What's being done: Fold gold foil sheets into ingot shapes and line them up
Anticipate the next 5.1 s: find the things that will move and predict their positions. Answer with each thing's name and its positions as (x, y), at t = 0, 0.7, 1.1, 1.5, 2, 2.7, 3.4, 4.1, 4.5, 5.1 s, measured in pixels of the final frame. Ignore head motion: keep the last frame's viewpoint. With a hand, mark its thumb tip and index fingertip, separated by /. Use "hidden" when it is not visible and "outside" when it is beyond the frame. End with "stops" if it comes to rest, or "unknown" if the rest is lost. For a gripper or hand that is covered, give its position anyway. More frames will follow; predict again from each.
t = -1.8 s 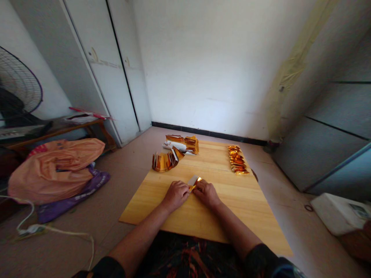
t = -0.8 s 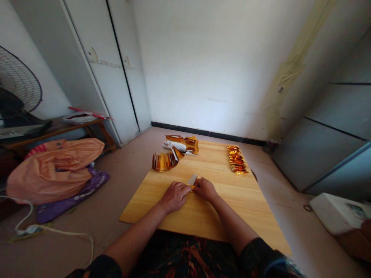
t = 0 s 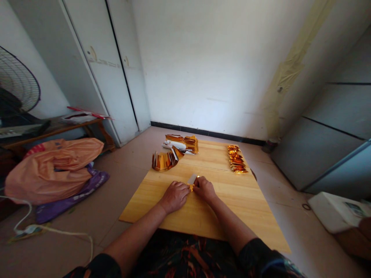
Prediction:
left hand: (186, 195)/(192, 192) (191, 194)/(190, 194) (191, 187)/(192, 189) (186, 185)/(189, 188) (188, 190)/(188, 189) (189, 189)/(188, 189) (188, 188)/(189, 190) (189, 190)/(191, 191) stops
right hand: (197, 187)/(196, 186) (197, 187)/(196, 186) (198, 186)/(198, 188) (192, 195)/(192, 197) (194, 191)/(194, 193) (196, 189)/(194, 190) (197, 187)/(197, 189) (199, 188)/(197, 188) (198, 186)/(198, 187) (199, 184)/(199, 185)

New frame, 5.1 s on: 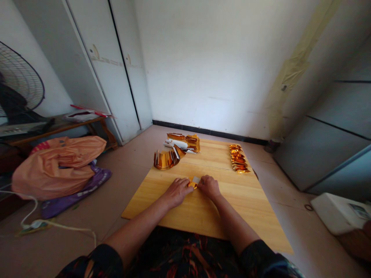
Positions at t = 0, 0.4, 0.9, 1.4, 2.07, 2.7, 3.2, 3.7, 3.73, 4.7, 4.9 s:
left hand: (190, 191)/(193, 190) (189, 191)/(193, 189) (191, 191)/(195, 187) (192, 190)/(194, 189) (190, 185)/(194, 178) (191, 188)/(195, 179) (191, 189)/(194, 178) (189, 189)/(192, 185) stops
right hand: (200, 183)/(201, 184) (200, 184)/(201, 184) (201, 184)/(201, 184) (201, 184)/(201, 183) (194, 195)/(194, 198) (194, 192)/(194, 189) (195, 188)/(191, 191) (193, 187)/(191, 189) (193, 187)/(192, 189) (195, 190)/(193, 190) (194, 187)/(193, 189)

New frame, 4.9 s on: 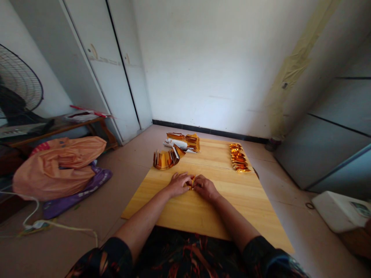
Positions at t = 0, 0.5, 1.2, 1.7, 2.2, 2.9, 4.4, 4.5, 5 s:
right hand: (194, 186)/(193, 188) (193, 182)/(193, 183) (197, 184)/(195, 186) (197, 185)/(196, 187) (196, 189)/(194, 192) (195, 191)/(194, 194) (196, 194)/(192, 193) stops

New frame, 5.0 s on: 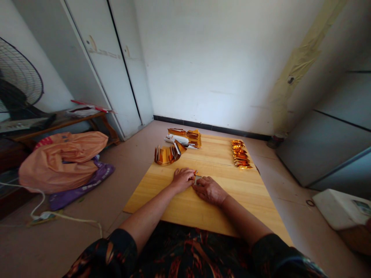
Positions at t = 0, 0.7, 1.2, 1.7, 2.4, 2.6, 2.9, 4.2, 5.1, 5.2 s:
right hand: (196, 191)/(193, 189) (196, 193)/(192, 188) (195, 193)/(192, 190) (195, 194)/(192, 190) (199, 191)/(197, 185) (197, 188)/(195, 185) (195, 185)/(194, 187) (195, 181)/(196, 185) (200, 180)/(200, 181) (200, 182)/(200, 180)

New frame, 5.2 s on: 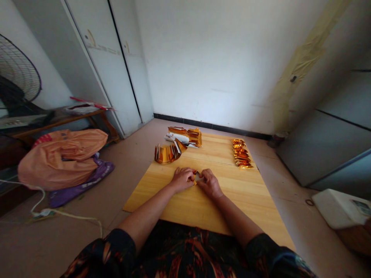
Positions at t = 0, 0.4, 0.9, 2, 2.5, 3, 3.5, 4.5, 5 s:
left hand: (193, 183)/(193, 181) (193, 183)/(196, 174) (193, 183)/(198, 173) (195, 184)/(195, 176) (196, 184)/(196, 173) (196, 185)/(194, 179) stops
right hand: (200, 180)/(200, 179) (204, 180)/(199, 175) (200, 180)/(196, 177) (200, 185)/(197, 182) (199, 181)/(195, 176) (200, 181)/(196, 178) (201, 187)/(195, 186) (205, 181)/(205, 182) (203, 179)/(204, 181)

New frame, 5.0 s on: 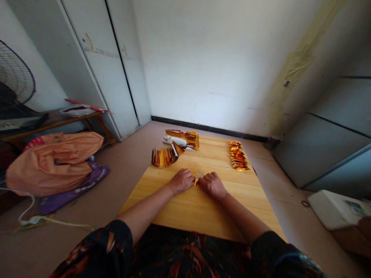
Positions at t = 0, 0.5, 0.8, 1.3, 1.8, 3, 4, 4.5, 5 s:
left hand: (195, 182)/(193, 182) (194, 182)/(195, 182) (193, 179)/(194, 182) (193, 175)/(196, 174) (192, 173)/(194, 174) (194, 176)/(198, 176) (192, 177)/(195, 176) stops
right hand: (200, 183)/(201, 184) (203, 182)/(203, 184) (204, 180)/(203, 182) (205, 177)/(205, 178) (207, 176)/(206, 178) (208, 181)/(206, 179) (199, 177)/(200, 177) (196, 179)/(200, 175) (200, 178)/(201, 176)

